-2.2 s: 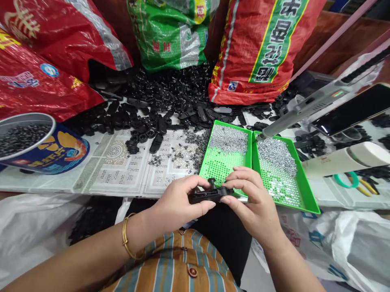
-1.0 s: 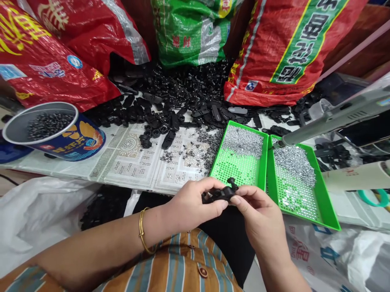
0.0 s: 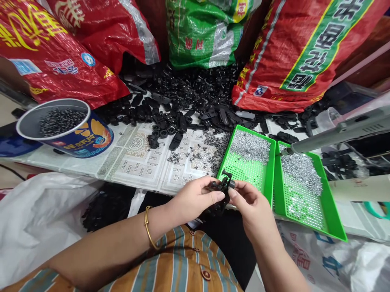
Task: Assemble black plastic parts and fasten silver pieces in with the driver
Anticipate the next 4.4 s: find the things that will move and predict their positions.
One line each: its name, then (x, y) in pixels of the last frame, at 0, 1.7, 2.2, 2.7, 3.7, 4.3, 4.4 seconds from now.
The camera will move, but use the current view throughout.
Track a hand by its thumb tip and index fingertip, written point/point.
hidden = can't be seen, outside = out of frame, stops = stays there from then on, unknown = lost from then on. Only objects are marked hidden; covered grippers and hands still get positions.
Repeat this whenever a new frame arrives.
black plastic frame with round knobs: (224, 188) hidden (178, 160) (183, 159) (204, 168) (185, 174) (179, 177)
flat oval black plastic plate: (214, 203) hidden (174, 161) stops
left hand: (224, 196)/(225, 188) outside (116, 158)/(126, 151) (177, 166)/(177, 163) (186, 163)/(191, 165) (178, 169)/(181, 164) (173, 171)/(176, 165)

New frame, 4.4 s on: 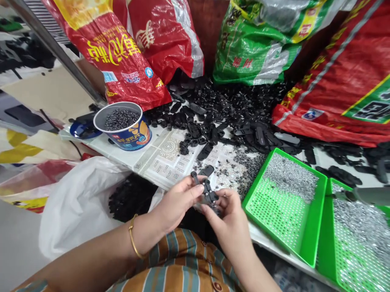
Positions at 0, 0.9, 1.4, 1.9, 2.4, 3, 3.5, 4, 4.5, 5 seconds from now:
black plastic frame with round knobs: (208, 192) (192, 180) (205, 186) (209, 186) (209, 187) (209, 188) (208, 190) (207, 188) (210, 187) (214, 193)
left hand: (204, 184)/(206, 178) (199, 181)/(197, 174) (211, 187)/(208, 179) (211, 189)/(215, 183) (208, 192)/(214, 191) (210, 189)/(210, 191) (211, 189)/(212, 191) (210, 186)/(211, 184) (213, 186)/(214, 181) (213, 187)/(217, 182)
right hand: (205, 206)/(215, 196) (224, 176)/(224, 177) (216, 189)/(215, 188) (215, 182)/(216, 183) (212, 180)/(213, 183) (211, 182)/(213, 185) (214, 183)/(214, 185) (218, 178)/(221, 179) (212, 190)/(214, 191) (220, 193)/(216, 190)

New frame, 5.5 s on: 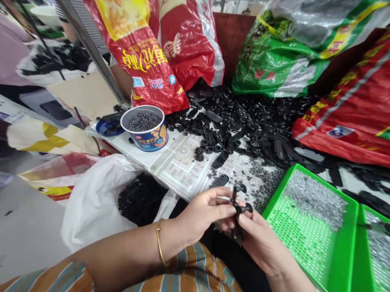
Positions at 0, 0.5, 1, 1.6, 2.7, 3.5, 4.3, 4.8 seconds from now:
black plastic frame with round knobs: (239, 213) (235, 211) (259, 211) (251, 206) (236, 215) (242, 212) (244, 212) (245, 211)
long black plastic shell: (220, 160) (220, 160) (225, 157) (223, 175) (218, 206) (218, 207) (227, 206) (224, 204)
left hand: (236, 210)/(235, 198) (225, 195)/(236, 196) (222, 161)/(223, 155) (224, 175)/(229, 164) (238, 198)/(235, 188) (230, 189)/(230, 187) (228, 196)/(231, 186) (228, 196)/(229, 187)
right hand: (235, 213)/(231, 213) (234, 206)/(234, 213) (256, 205)/(248, 209) (249, 204)/(246, 210) (237, 211)/(233, 218) (240, 209)/(235, 205) (242, 207)/(234, 202) (241, 205)/(234, 201)

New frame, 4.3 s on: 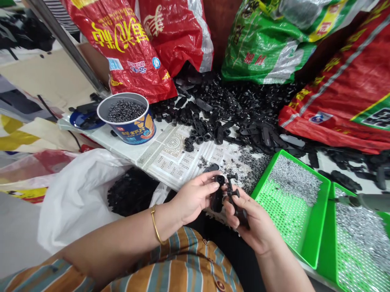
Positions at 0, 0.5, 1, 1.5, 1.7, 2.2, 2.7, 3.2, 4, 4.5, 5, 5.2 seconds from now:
black plastic frame with round knobs: (234, 199) (235, 197) (234, 197) (231, 195) (232, 195) (234, 194) (235, 199) (230, 198) (229, 200) (226, 200) (223, 206) (219, 204)
long black plastic shell: (218, 194) (214, 192) (217, 193) (214, 194) (214, 193) (212, 180) (213, 194) stops
left hand: (218, 185)/(221, 174) (218, 185)/(220, 176) (220, 186)/(221, 177) (221, 181)/(220, 184) (219, 179)/(223, 183) (213, 178)/(209, 171) (215, 178)/(220, 179) (219, 190)/(223, 185) (216, 193)/(224, 185) (217, 193)/(223, 188) (217, 192)/(221, 184) (216, 192)/(219, 186)
right hand: (231, 194)/(225, 190) (231, 192)/(224, 189) (231, 191)/(224, 188) (230, 191)/(224, 183) (231, 190)/(225, 184) (232, 189)/(228, 185) (230, 192)/(222, 192) (226, 193)/(220, 191) (225, 192)/(220, 192) (222, 192)/(222, 198) (216, 191)/(219, 201) (215, 191)/(218, 199)

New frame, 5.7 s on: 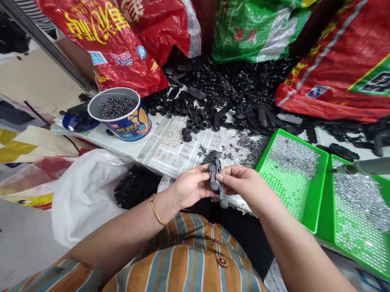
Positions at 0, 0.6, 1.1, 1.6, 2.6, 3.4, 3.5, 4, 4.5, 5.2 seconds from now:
black plastic frame with round knobs: (218, 180) (223, 177) (217, 172) (217, 171) (211, 167) (215, 167) (215, 167) (228, 164) (222, 167) (220, 168)
long black plastic shell: (213, 178) (218, 176) (212, 173) (213, 172) (205, 167) (211, 167) (210, 167) (206, 165) (204, 160) (201, 160)
left hand: (213, 175)/(216, 171) (217, 172)/(221, 168) (213, 173)/(217, 167) (211, 165)/(222, 170) (213, 169)/(212, 158) (213, 173)/(218, 161) (214, 170)/(218, 161) (211, 166)/(215, 160) (214, 166)/(211, 157) (211, 169)/(209, 157)
right hand: (216, 176)/(220, 181) (221, 174)/(225, 179) (215, 172)/(223, 179) (217, 175)/(224, 181) (224, 176)/(221, 183) (218, 170)/(220, 178) (220, 169)/(221, 177) (229, 168)/(227, 171) (227, 171)/(224, 166) (225, 173)/(226, 175)

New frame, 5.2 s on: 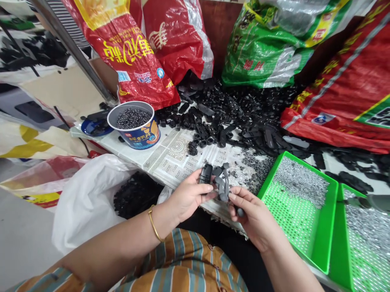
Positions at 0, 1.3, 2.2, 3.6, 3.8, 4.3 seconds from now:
black plastic frame with round knobs: (224, 187) (219, 196) (221, 204) (230, 198) (229, 200) (224, 201)
long black plastic shell: (205, 176) (206, 176) (210, 181) (215, 186) (216, 183) (209, 197)
left hand: (215, 187)/(214, 174) (218, 187)/(215, 179) (217, 195)/(218, 187) (220, 191)/(219, 187) (218, 182)/(217, 179) (217, 182)/(216, 186)
right hand: (229, 192)/(230, 195) (223, 198)/(220, 198) (221, 200)/(220, 209) (230, 195)/(229, 205) (228, 196)/(225, 203) (224, 199)/(221, 204)

